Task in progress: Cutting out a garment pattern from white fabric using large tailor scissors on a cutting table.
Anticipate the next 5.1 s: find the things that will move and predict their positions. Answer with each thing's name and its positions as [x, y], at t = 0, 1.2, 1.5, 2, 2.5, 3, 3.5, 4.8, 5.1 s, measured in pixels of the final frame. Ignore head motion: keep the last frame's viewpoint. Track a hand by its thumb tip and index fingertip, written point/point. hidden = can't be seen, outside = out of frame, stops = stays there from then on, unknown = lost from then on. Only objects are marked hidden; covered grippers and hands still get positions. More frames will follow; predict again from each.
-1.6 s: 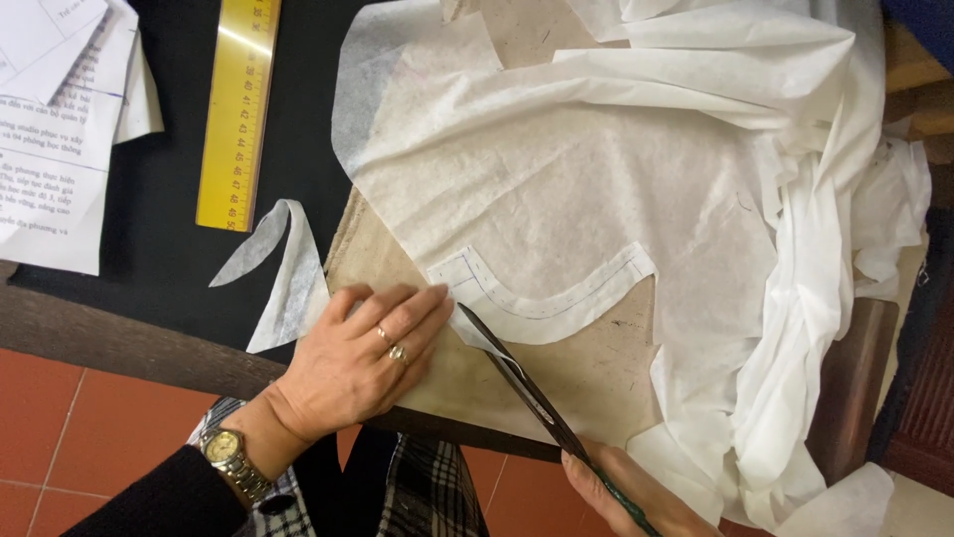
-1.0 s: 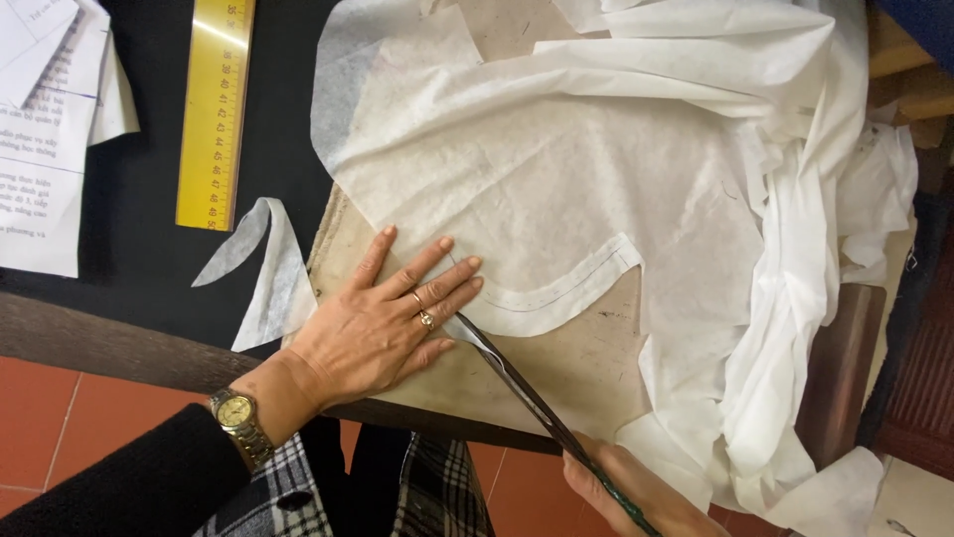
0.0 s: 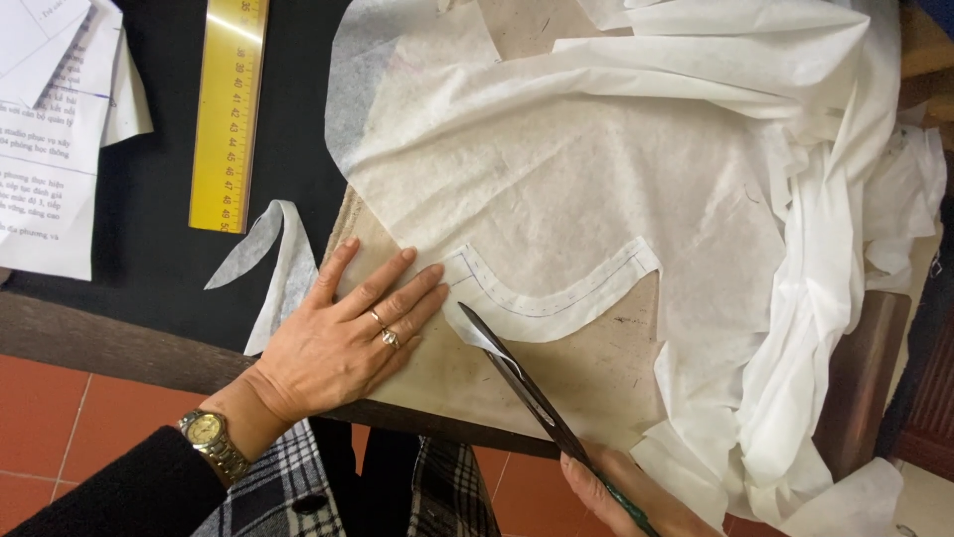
large tailor scissors with green handles: [560, 430] [543, 424] [538, 420] [537, 420] [537, 418] [531, 409] [528, 407] [587, 429] [641, 406]
left hand: [422, 339]/[450, 287] [421, 336]/[439, 286] [420, 336]/[437, 285] [419, 334]/[441, 284] [418, 336]/[440, 283] [416, 335]/[436, 284] [416, 334]/[432, 286] [452, 329]/[417, 308] [452, 314]/[422, 324]
right hand: [576, 470]/[552, 437] [556, 472]/[544, 430] [540, 461]/[526, 443] [542, 463]/[527, 447] [544, 462]/[530, 440] [524, 443]/[551, 478] [523, 443]/[536, 463] [639, 441]/[633, 452] [669, 450]/[652, 469]

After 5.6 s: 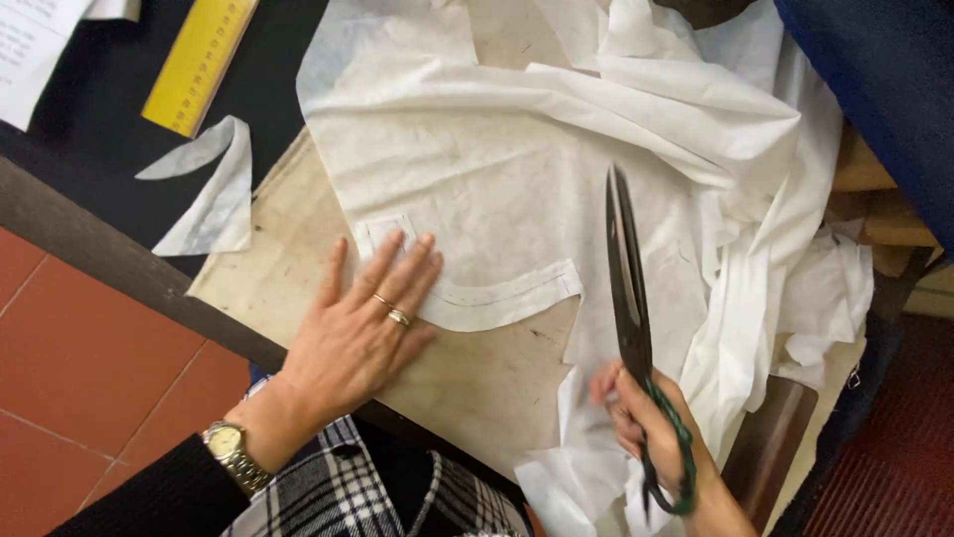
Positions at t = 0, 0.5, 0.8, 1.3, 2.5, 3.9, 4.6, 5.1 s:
large tailor scissors with green handles: [637, 351] [630, 311] [598, 303] [578, 295] [654, 286] [680, 524] [731, 362] [699, 346]
left hand: [436, 334]/[439, 254] [414, 309]/[380, 226] [446, 348]/[439, 266] [449, 341]/[433, 256] [500, 388]/[519, 304] [574, 444]/[602, 421] [575, 424]/[599, 368] [564, 388]/[591, 313]
right hand: [617, 376]/[604, 404] [625, 331]/[588, 358] [604, 323]/[563, 353] [587, 317]/[553, 357] [660, 303]/[619, 335] outside [760, 397]/[771, 401] [741, 368]/[746, 392]

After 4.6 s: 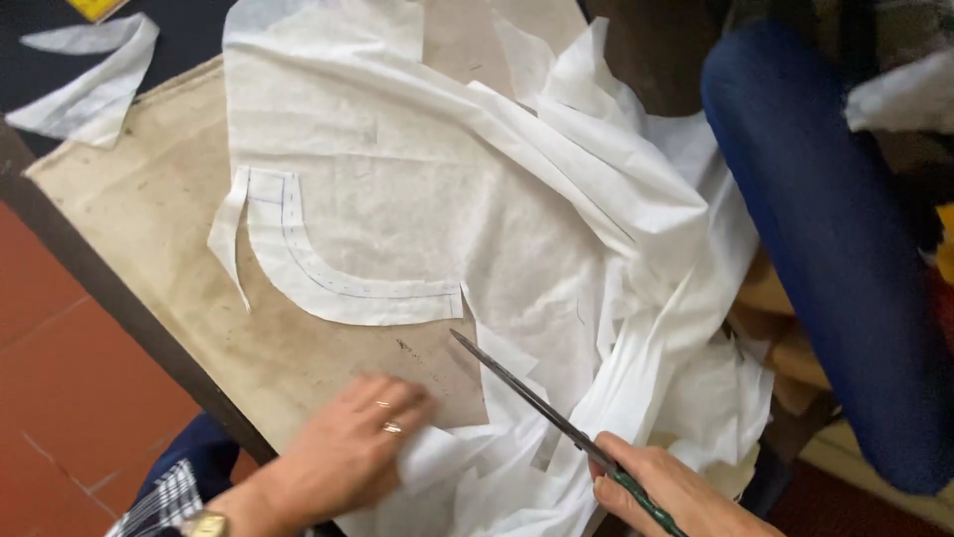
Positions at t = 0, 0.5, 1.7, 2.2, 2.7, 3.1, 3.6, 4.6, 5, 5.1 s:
large tailor scissors with green handles: [577, 437] [569, 420] hidden [567, 391] [604, 422] [633, 397] [620, 363] [625, 319] [618, 299] [620, 296]
large white fabric sheet: [484, 231] [468, 214] stops
left hand: [394, 455]/[437, 401] [399, 414]/[446, 339] [288, 390]/[314, 343] [175, 224]/[167, 196] [416, 389]/[432, 330] [437, 391]/[459, 355] [438, 360]/[451, 313] stops
right hand: [589, 480]/[605, 491] [600, 454]/[599, 482] unknown

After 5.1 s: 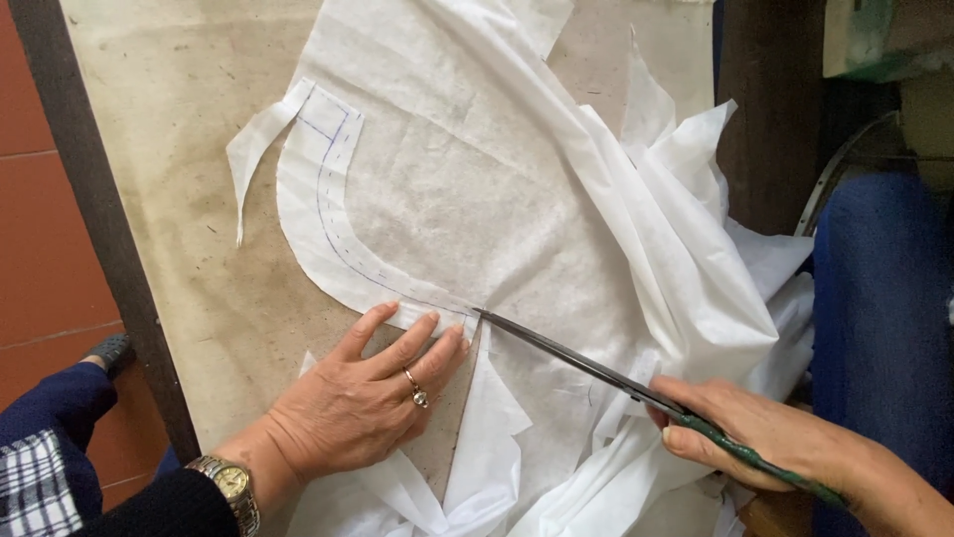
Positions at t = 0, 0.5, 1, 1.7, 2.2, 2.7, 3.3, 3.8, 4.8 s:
large tailor scissors with green handles: [653, 400] [650, 387] [642, 385] [634, 378] [631, 374] [631, 372] [621, 369] [619, 370] [612, 368]
right hand: [658, 435]/[671, 441] [651, 428]/[673, 426] [642, 425]/[663, 421] [629, 411]/[661, 411] [626, 405]/[656, 404] [625, 402]/[653, 400] [618, 404]/[647, 400] [616, 402]/[647, 394] [609, 401]/[645, 393]

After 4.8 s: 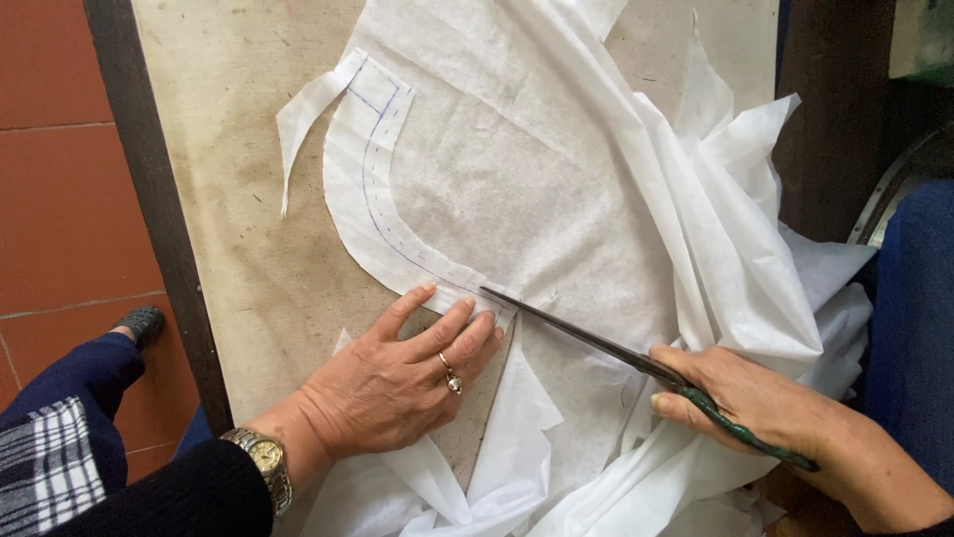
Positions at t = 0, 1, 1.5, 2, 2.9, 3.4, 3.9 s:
large tailor scissors with green handles: [651, 368] [646, 366] [640, 364] [640, 364] [629, 364] stops
right hand: [647, 401]/[685, 397] [640, 400]/[676, 390] [634, 397]/[675, 393] [632, 395]/[674, 394] [620, 398]/[653, 394] stops

